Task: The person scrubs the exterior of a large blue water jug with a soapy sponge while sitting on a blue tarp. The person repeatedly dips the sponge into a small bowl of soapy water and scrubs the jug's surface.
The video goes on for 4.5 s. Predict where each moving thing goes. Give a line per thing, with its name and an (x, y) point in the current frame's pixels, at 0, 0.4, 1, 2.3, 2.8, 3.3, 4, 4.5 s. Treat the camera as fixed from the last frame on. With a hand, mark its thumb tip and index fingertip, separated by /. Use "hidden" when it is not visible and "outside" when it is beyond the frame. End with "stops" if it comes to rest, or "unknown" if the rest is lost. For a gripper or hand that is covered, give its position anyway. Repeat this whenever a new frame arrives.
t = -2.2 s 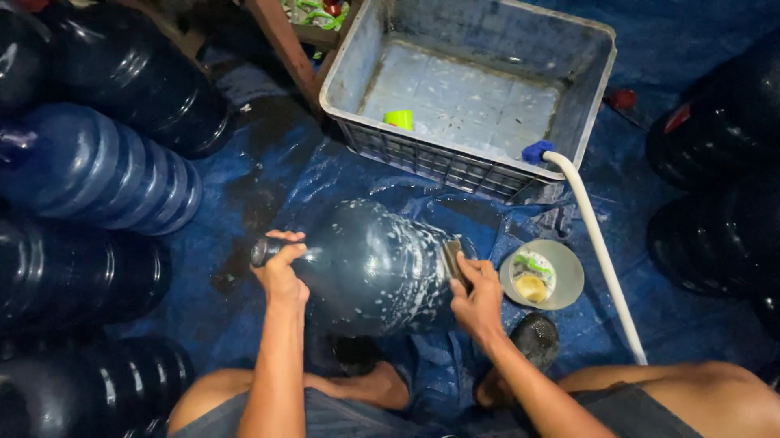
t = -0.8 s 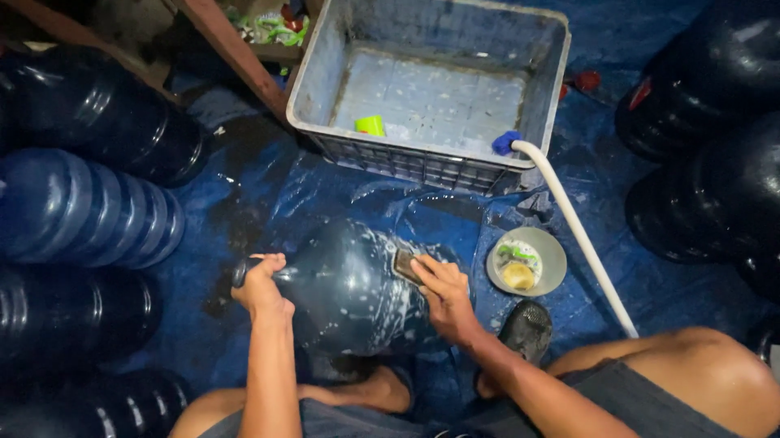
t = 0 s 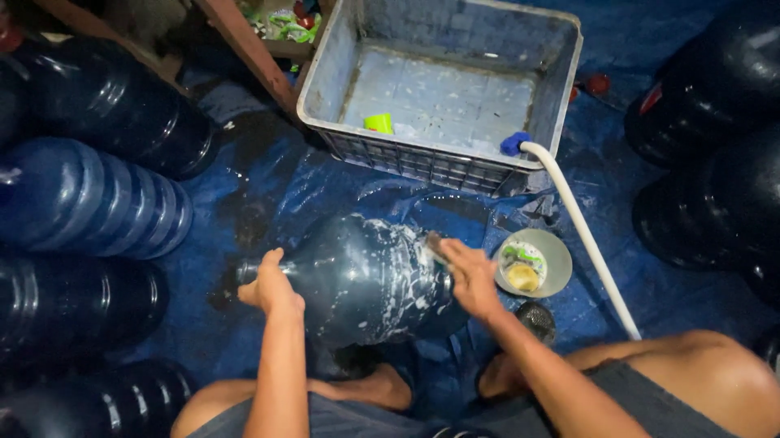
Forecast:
large soapy blue water jug: (363, 281) (373, 280) (367, 270) (367, 280) (366, 285) (364, 281) (359, 283) (360, 299)
small brown scrubbing sponge: (438, 248) (432, 280) (437, 259) (418, 234) (434, 253) (426, 295) (413, 276) (426, 262)
left hand: (282, 247)/(248, 284) (294, 254)/(262, 272) (310, 237)/(281, 249) (315, 255)/(298, 251) (318, 259)/(301, 253) (303, 252)/(288, 254) (300, 256)/(285, 252) (302, 269)/(289, 258)
right hand: (452, 262)/(440, 244) (421, 296)/(437, 273) (434, 279)/(440, 266) (425, 238)/(425, 230) (436, 266)/(437, 250) (421, 319)/(432, 292) (425, 291)/(415, 275) (436, 278)/(429, 257)

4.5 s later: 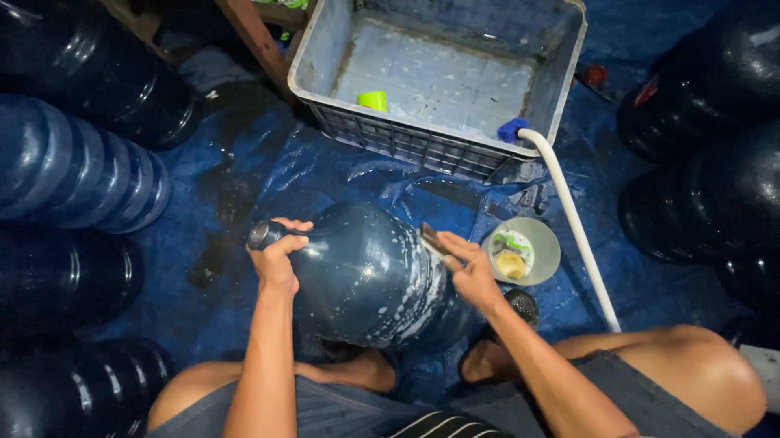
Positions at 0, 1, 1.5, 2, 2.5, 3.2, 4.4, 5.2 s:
large soapy blue water jug: (368, 275) (366, 256) (363, 252) (365, 242) (365, 241) (366, 248) (375, 264) (374, 257)
small brown scrubbing sponge: (434, 241) (408, 244) (434, 248) (411, 255) (439, 251) (452, 235) (439, 228) (504, 249)
left hand: (309, 243)/(295, 231) (288, 224)/(246, 251) (282, 225)/(243, 249) (288, 216)/(271, 235) (277, 218)/(267, 240) (288, 228)/(258, 244) (313, 234)/(300, 238) (307, 240)/(284, 238)
right hand: (443, 257)/(437, 236) (424, 262)/(412, 243) (443, 270)/(437, 252) (421, 274)/(416, 256) (444, 272)/(442, 257) (461, 255)/(459, 233) (450, 246)/(442, 223) (513, 250)/(512, 256)

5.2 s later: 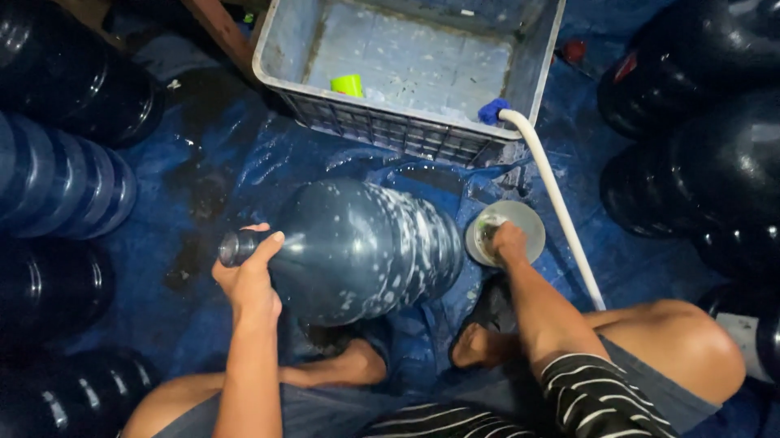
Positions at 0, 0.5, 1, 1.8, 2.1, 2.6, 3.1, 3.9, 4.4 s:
large soapy blue water jug: (358, 252) (347, 246) (344, 242) (342, 240) (339, 236) (337, 237) (338, 239) (340, 233) (332, 229)
small brown scrubbing sponge: (490, 234) (417, 237) (404, 194) (397, 187) (396, 269) (377, 213) (389, 221) (381, 269) (406, 235)
left hand: (287, 238)/(262, 237) (268, 230)/(245, 236) (278, 227)/(258, 235) (268, 225)/(250, 234) (244, 232)/(223, 240) (250, 227)/(223, 243) (256, 223)/(239, 234) (254, 216)/(226, 230) (243, 222)/(215, 236)
right hand: (500, 234)/(498, 240) (419, 260)/(425, 230) (405, 203)/(412, 196) (397, 194)/(400, 183) (384, 287)/(400, 266) (389, 235)/(383, 213) (410, 238)/(384, 220) (403, 276)/(383, 264) (422, 252)/(415, 233)

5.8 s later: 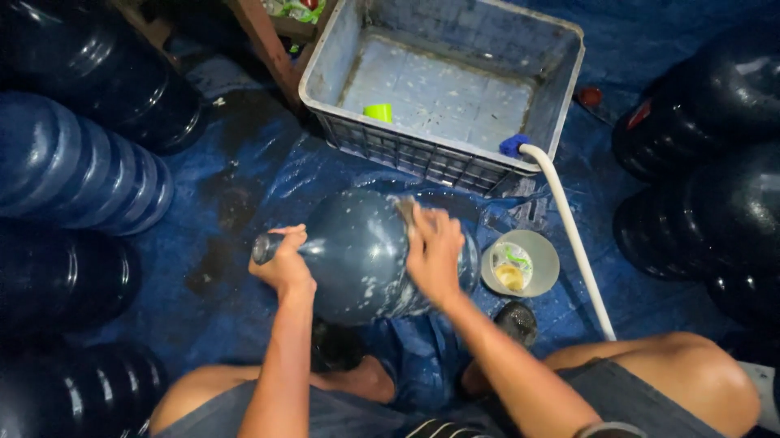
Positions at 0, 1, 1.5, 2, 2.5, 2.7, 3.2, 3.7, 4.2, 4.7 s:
large soapy blue water jug: (373, 255) (365, 275) (371, 285) (370, 259) (369, 261) (371, 265) (364, 268) (362, 270) (374, 278) (365, 272)
small brown scrubbing sponge: (408, 214) (434, 271) (447, 263) (458, 250) (415, 292) (412, 267) (398, 289) (408, 233) (503, 265) (504, 262)
left hand: (311, 233)/(297, 237) (304, 222)/(277, 220) (309, 234)/(284, 228) (315, 241)/(287, 230) (297, 228)/(276, 232) (294, 231)/(262, 246) (289, 240)/(266, 247) (301, 237)/(260, 245) (298, 253)/(274, 249) (275, 226)/(251, 239)
right hand: (411, 232)/(412, 210) (438, 286)/(431, 264) (456, 274)/(451, 253) (447, 262)/(459, 250) (402, 314)/(420, 286) (402, 285)/(413, 266) (389, 310)/(400, 284) (412, 253)/(410, 229) (507, 272)/(512, 270) (507, 264)/(517, 266)

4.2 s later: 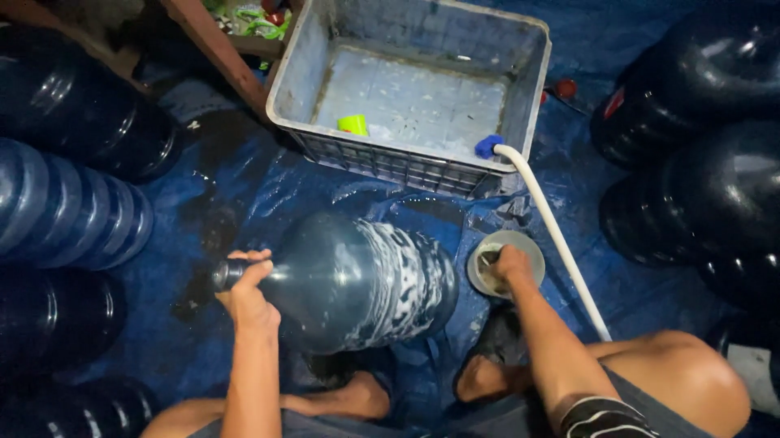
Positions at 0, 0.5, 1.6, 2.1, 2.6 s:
large soapy blue water jug: (353, 282) (345, 277) (339, 285) (337, 287) (340, 295)
small brown scrubbing sponge: (490, 258) (488, 255) (414, 298) (383, 287) (391, 252)
left hand: (274, 264)/(249, 262) (250, 239)/(228, 254) (240, 270)/(212, 296) (241, 270)/(208, 308) (253, 270)/(229, 274)
right hand: (494, 265)/(499, 263) (490, 257)/(502, 258) (405, 316)/(418, 288) (376, 308)/(387, 282) (396, 270)/(396, 254)

